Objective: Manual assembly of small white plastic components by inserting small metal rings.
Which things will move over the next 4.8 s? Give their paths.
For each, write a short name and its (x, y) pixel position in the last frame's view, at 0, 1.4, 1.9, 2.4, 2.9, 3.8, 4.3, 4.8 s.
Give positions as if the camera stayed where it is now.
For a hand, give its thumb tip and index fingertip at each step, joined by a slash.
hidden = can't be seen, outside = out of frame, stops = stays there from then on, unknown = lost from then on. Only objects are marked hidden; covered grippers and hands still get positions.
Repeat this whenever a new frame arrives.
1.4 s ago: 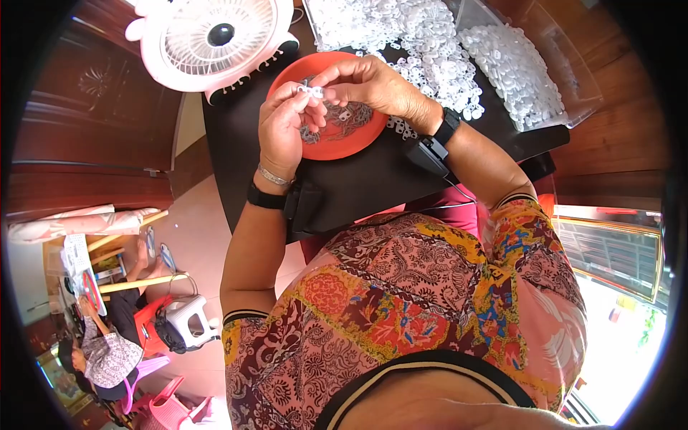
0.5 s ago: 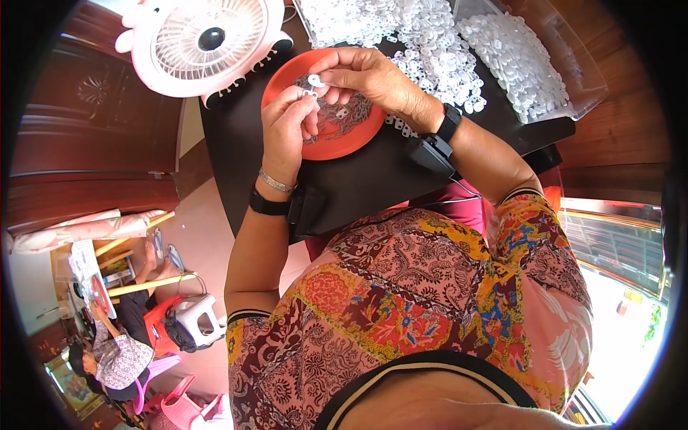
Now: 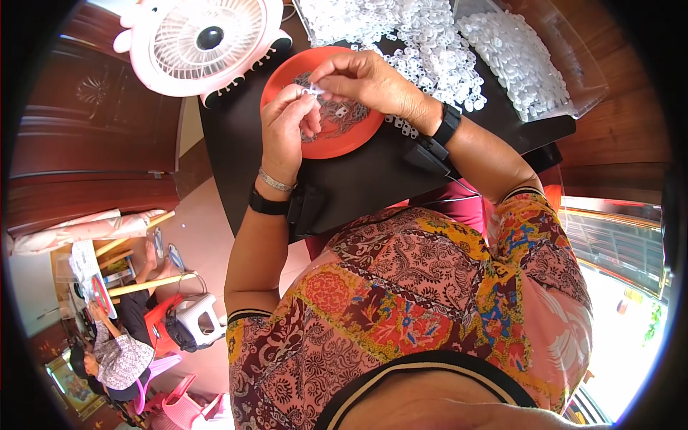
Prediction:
right hand: (321, 84)/(311, 82) (326, 76)/(316, 74) (323, 82)/(314, 79) (322, 96)/(310, 85) (321, 100)/(310, 87) (318, 110)/(307, 90) (317, 111)/(307, 90) (316, 112)/(311, 97)

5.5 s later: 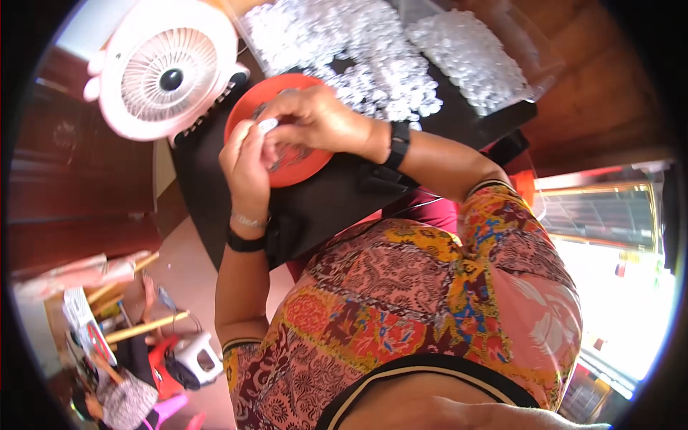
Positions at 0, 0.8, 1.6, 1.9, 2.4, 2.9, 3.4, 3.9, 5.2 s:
small white plastic base piece: (295, 141) (295, 141) hidden hidden hidden (269, 123) (259, 128) (265, 133) (232, 132)
left hand: (255, 125)/(270, 134) (267, 106)/(280, 113) (266, 110)/(277, 120) (265, 111)/(277, 121) (265, 111)/(275, 119) (286, 121)/(291, 126) (270, 122)/(280, 132) (267, 123)/(281, 137) (242, 118)/(254, 125)
right hand: (271, 141)/(263, 125) outside (316, 123)/(312, 119) (320, 118)/(312, 115) (308, 119)/(303, 115) (288, 109)/(279, 107) (286, 122)/(284, 120) (282, 120)/(282, 118) (299, 138)/(294, 132)

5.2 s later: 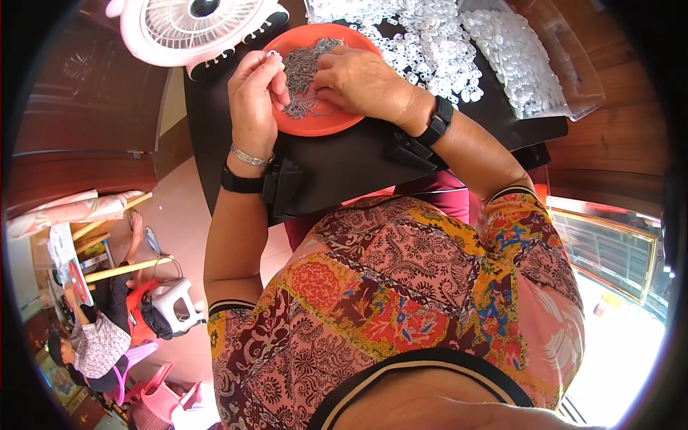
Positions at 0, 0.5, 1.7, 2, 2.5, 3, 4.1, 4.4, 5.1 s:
small white plastic base piece: (273, 55) (294, 60) (309, 68) (310, 69) (312, 71) (315, 73) (303, 65) (302, 66) (293, 63)
left hand: (272, 56)/(282, 67) (296, 62)/(300, 74) (311, 73)/(318, 88) (312, 74)/(317, 89) (315, 75)/(318, 92) (314, 75)/(321, 93) (300, 65)/(307, 84) (299, 69)/(308, 86) (289, 66)/(305, 78)
right hand: (325, 93)/(321, 85) (320, 72)/(322, 66) (319, 60)/(320, 68) (320, 59)/(324, 67) (317, 62)/(327, 70) (320, 64)/(325, 67) (385, 49)/(386, 44) (367, 26)/(365, 22) (321, 65)/(309, 61)

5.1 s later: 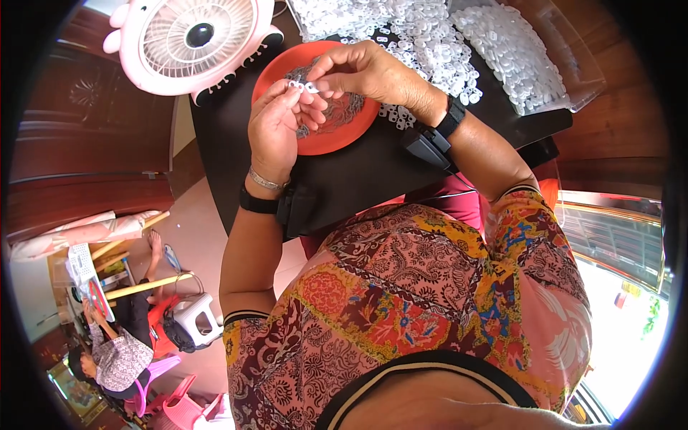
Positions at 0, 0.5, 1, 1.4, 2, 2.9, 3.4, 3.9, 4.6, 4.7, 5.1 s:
small white plastic base piece: (295, 85) (299, 87) (305, 90) (307, 91) (301, 85) (303, 92) (307, 94) (309, 95) (306, 85) hidden hidden
left hand: (291, 88)/(308, 98) (295, 89)/(308, 103) (302, 92)/(313, 108) (305, 92)/(314, 108) (299, 91)/(314, 101) (295, 88)/(310, 95) (291, 89)/(309, 94) (297, 88)/(306, 107) (288, 88)/(306, 102) (284, 86)/(303, 99) (298, 88)/(311, 99)
right hand: (322, 84)/(310, 81) (319, 70)/(312, 72) (319, 72)/(310, 71) (317, 76)/(309, 72) (313, 97)/(302, 82) (312, 105)/(298, 84) (311, 107)/(302, 85) (310, 113)/(304, 90) (305, 99)/(301, 84) (342, 26)/(341, 8) outside

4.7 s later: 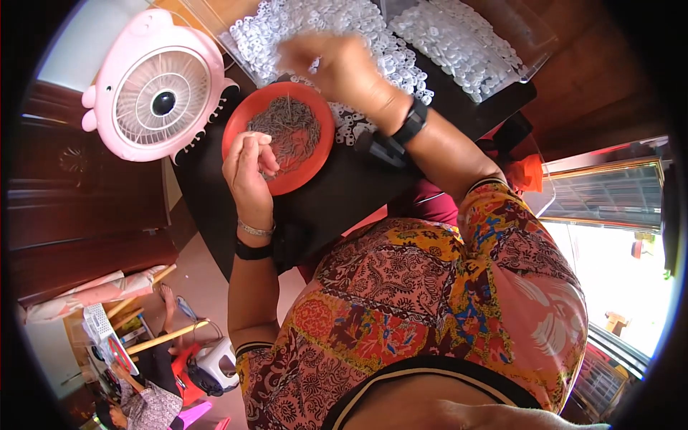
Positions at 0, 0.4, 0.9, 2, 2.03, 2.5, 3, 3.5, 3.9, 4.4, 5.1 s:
small white plastic base piece: hidden hidden hidden (271, 134) (271, 134) (267, 134) (265, 134) (265, 136) (279, 139) (272, 139) (287, 140)
left hand: (248, 136)/(269, 143) (262, 135)/(276, 141) (267, 134)/(278, 143) (276, 135)/(283, 146) (275, 135)/(283, 145) (264, 137)/(273, 142) (262, 137)/(273, 143) (262, 137)/(271, 144) (277, 141)/(281, 144) (271, 141)/(276, 146) (282, 143)/(291, 148)
right hand: (284, 69)/(278, 53) outside (343, 74)/(349, 72) (278, 133)/(274, 129) (278, 132)/(274, 129) (301, 152)/(293, 144) (293, 138)/(292, 131) (279, 127)/(269, 124) (283, 132)/(277, 128) (283, 128)/(275, 122) (282, 136)/(277, 136)

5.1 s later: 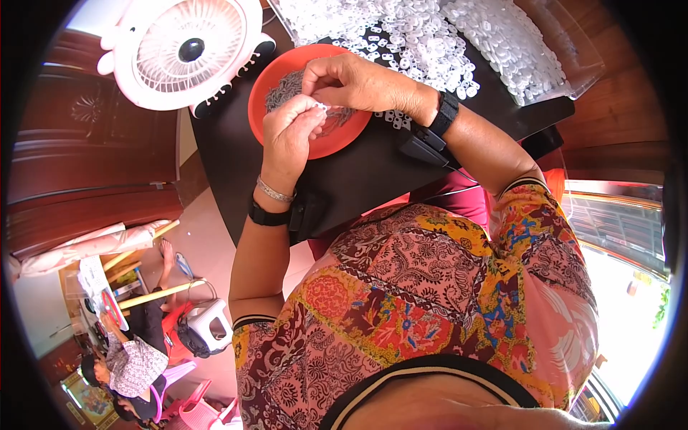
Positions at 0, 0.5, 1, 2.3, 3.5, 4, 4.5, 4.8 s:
orange bowl of metal pins: (311, 102) (311, 102) (311, 102) (311, 102) (311, 102) (310, 112) stops
small white plastic base piece: (321, 106) (304, 99) (308, 100) (311, 102) (301, 100) (337, 126) (307, 100) (303, 99)
white oval plastic cap: hidden hidden hidden hidden hidden hidden (321, 82) (314, 101)
left hand: (316, 109)/(324, 115) (303, 102)/(309, 112) (306, 101)/(312, 114) (309, 103)/(315, 116) (294, 101)/(303, 114) (332, 128)/(330, 142) (302, 100)/(312, 110) (298, 100)/(311, 109)
right hand: (316, 101)/(311, 100) (319, 91)/(311, 86) (316, 87)/(308, 81) (314, 93)/(307, 90) (402, 30)/(408, 26) (381, 40)/(381, 34) (330, 80)/(327, 83) (323, 99)/(322, 100)

